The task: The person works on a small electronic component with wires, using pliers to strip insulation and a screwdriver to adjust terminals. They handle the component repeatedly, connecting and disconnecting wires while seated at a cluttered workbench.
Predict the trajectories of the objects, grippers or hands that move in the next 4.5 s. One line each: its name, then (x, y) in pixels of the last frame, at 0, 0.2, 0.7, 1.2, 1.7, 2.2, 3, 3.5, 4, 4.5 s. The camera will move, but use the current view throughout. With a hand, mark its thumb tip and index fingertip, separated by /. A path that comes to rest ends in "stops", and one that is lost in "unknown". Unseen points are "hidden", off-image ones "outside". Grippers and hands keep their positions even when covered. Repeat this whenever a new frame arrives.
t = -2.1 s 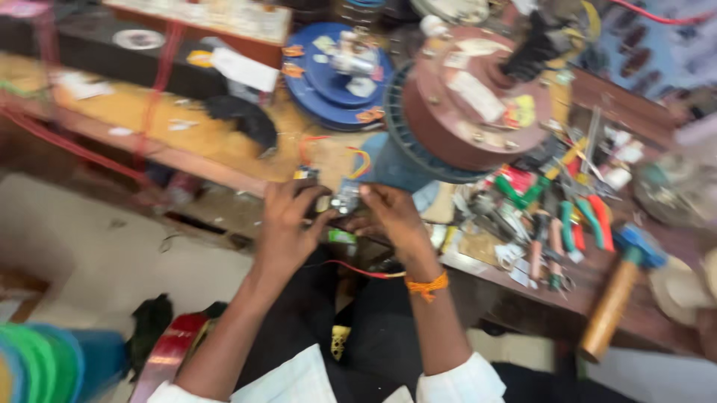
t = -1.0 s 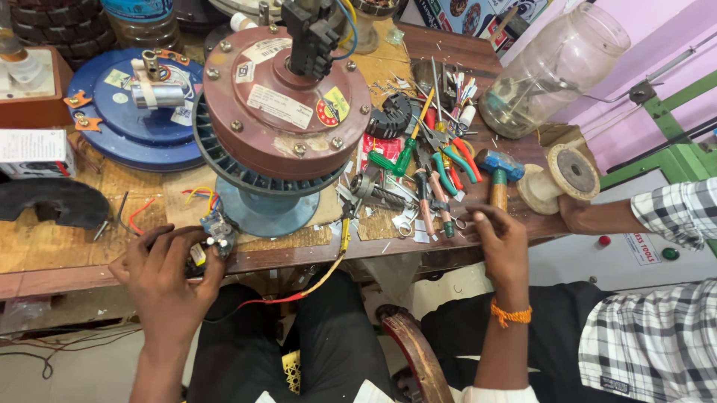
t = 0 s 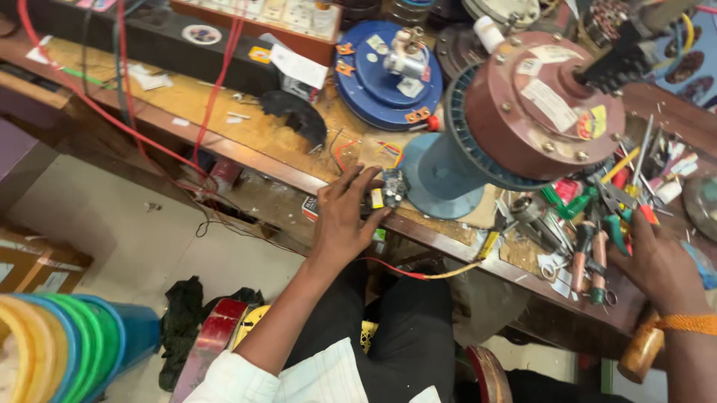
small circuit board with coloured wires: (383, 191) (386, 192) (383, 195) (382, 193) (376, 191) (374, 193) (376, 194) (370, 198) (425, 282) (480, 303)
teal-handled cutting pliers: (617, 215) (692, 213) (464, 313) (398, 209) (402, 198) (382, 191) (385, 190) (528, 234) (506, 211) (506, 211)
left hand: (387, 211)/(375, 170) (386, 213)/(382, 185) (388, 216)/(369, 152) (382, 216)/(372, 164) (375, 216)/(360, 182) (374, 213)/(361, 183) (372, 214)/(357, 182) (367, 225)/(362, 162) (390, 297)/(449, 262) (456, 342)/(514, 324)
right hand: (606, 245)/(629, 213) (655, 237)/(685, 223) (478, 319)/(467, 276) (408, 227)/(405, 181) (400, 214)/(398, 164) (407, 233)/(393, 185) (406, 240)/(392, 194) (514, 253)/(532, 216) (473, 303)/(459, 288) (489, 327)/(480, 307)

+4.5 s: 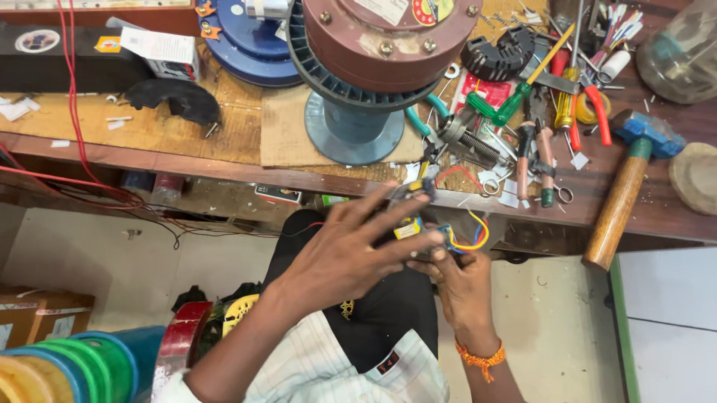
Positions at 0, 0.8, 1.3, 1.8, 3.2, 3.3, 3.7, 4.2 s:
small circuit board with coloured wires: (418, 226) (426, 253) (423, 254) (423, 252) (421, 251) (422, 251) (423, 247) (428, 244)
left hand: (395, 270)/(432, 236) (409, 276)/(405, 259) (407, 275)/(400, 266) (411, 271)/(402, 258) (409, 273)/(401, 265) (407, 273)/(402, 264) (411, 267)/(405, 258) (413, 273)/(384, 222)
right hand: (439, 247)/(432, 230) (417, 292)/(433, 267) (413, 291)/(430, 268) (411, 291)/(430, 268) (405, 289)/(428, 268) (404, 290)/(427, 269) (405, 286)/(427, 266) (444, 280)/(439, 254)

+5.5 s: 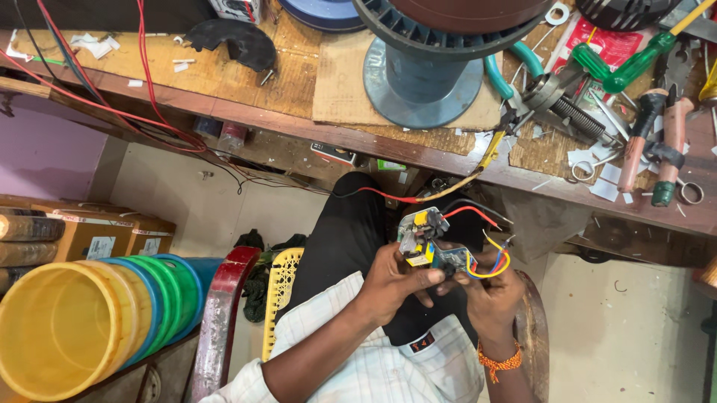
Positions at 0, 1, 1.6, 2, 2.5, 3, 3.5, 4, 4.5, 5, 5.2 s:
small circuit board with coloured wires: (429, 244) (427, 240) (386, 229) (388, 244) (404, 257) (436, 271) (444, 235) (439, 242) (442, 244) (428, 238) (426, 239)
left hand: (437, 275)/(442, 253) (428, 273)/(434, 246) (364, 246)/(394, 230) (356, 232)/(393, 237) (383, 235)/(412, 254) (415, 250)/(418, 278) (429, 256)/(426, 217) (425, 258)/(424, 218) (423, 254)/(425, 221) (415, 250)/(416, 213) (410, 244)/(414, 208)
right hand: (459, 273)/(467, 266) (471, 251)/(454, 255) (504, 250)/(493, 249) (511, 254)/(500, 253) (486, 272)/(470, 251) (459, 269)/(443, 239) (457, 252)/(471, 223) (454, 264)/(461, 238) (450, 265)/(456, 241) (454, 254)/(438, 243) (455, 252)/(438, 247)

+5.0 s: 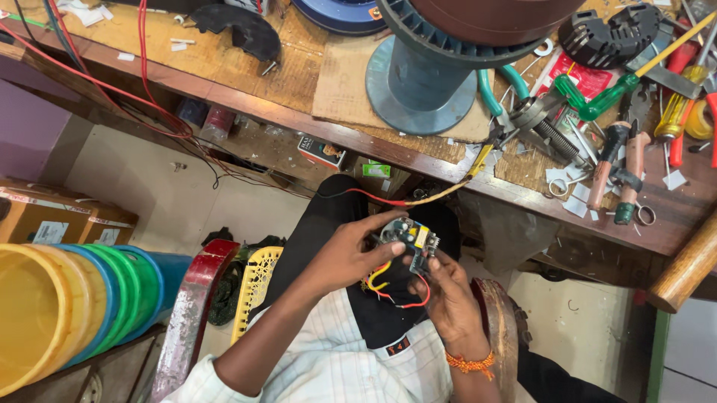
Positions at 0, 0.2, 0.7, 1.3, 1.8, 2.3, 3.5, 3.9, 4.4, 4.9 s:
small circuit board with coloured wires: (410, 241) (409, 241) (406, 245) (409, 255) (409, 256) (405, 243) (399, 251) (400, 255) (426, 258) (379, 257)
left hand: (399, 250)/(401, 215) (396, 243)/(401, 209) (391, 255)/(392, 227) (389, 267)/(403, 228) (388, 268)/(402, 227) (394, 250)/(399, 219) (394, 264)/(398, 223) (386, 266)/(401, 228) (355, 305)/(395, 202) (383, 269)/(399, 223)
right hand: (433, 258)/(418, 248) (435, 257)/(417, 251) (416, 266)/(417, 246) (418, 279)/(430, 256) (419, 280)/(429, 259) (427, 265)/(417, 251) (418, 271)/(412, 251) (410, 281)/(415, 261) (464, 276)/(436, 271) (459, 254)/(445, 246)

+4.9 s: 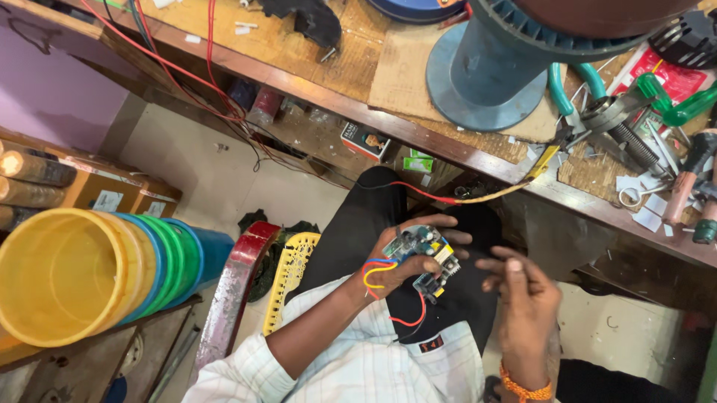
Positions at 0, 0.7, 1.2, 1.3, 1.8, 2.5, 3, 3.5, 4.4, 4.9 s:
small circuit board with coloured wires: (428, 255) (460, 283) (458, 281) (455, 279) (455, 276) (452, 266) (435, 263) (461, 270) (445, 268) (447, 261)
small green capacitor: hidden (472, 282) (479, 277) (501, 276) (535, 273) (505, 277) (480, 280) hidden hidden hidden
left hand: (433, 268)/(450, 222) (477, 310)/(479, 259) (474, 304)/(477, 258) (473, 296)/(479, 251) (469, 290)/(478, 247) (464, 278)/(456, 234) (432, 268)/(445, 233) (413, 247)/(450, 224) (426, 280)/(454, 231) (430, 290)/(454, 216)
right hand: (510, 260)/(495, 250) (476, 293)/(484, 276) (490, 286)/(490, 275) (506, 280)/(503, 273) (553, 281)/(533, 275) (558, 271)/(527, 277) (466, 289)/(477, 277) (500, 308)/(493, 288) (471, 311)/(478, 309) (481, 295)/(479, 294)

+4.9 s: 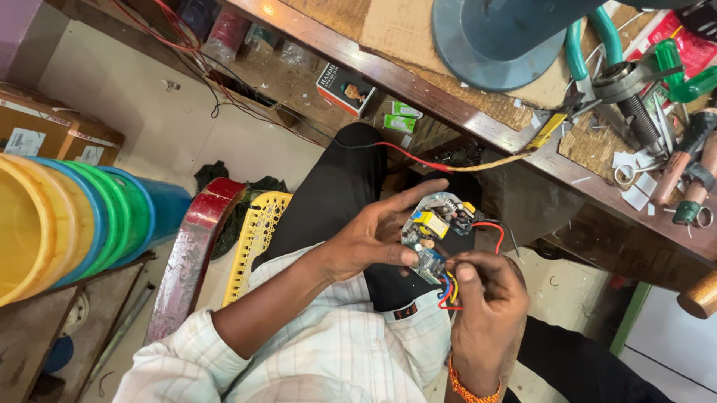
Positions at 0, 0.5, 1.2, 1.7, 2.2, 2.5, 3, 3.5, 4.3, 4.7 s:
small circuit board with coloured wires: (434, 232) (428, 230) (422, 219) (418, 218) (436, 224) (443, 216) (466, 225) (476, 241) (467, 250) (456, 233)
left hand: (415, 263)/(442, 183) (410, 271)/(430, 180) (382, 215)/(426, 180) (414, 277)/(433, 179) (453, 289)/(448, 189) (451, 277)/(456, 190) (460, 284)/(482, 195) (485, 309)/(496, 172) (471, 314)/(485, 156) (453, 291)/(459, 151)
right hand: (462, 266)/(459, 264) (457, 257)/(455, 254) (445, 247)/(441, 241) (465, 241)/(460, 238) (434, 262)/(453, 235) (436, 252)/(453, 231) (488, 252)/(493, 251) (522, 244)/(511, 233) (502, 236)/(515, 231) (487, 226)/(503, 224)

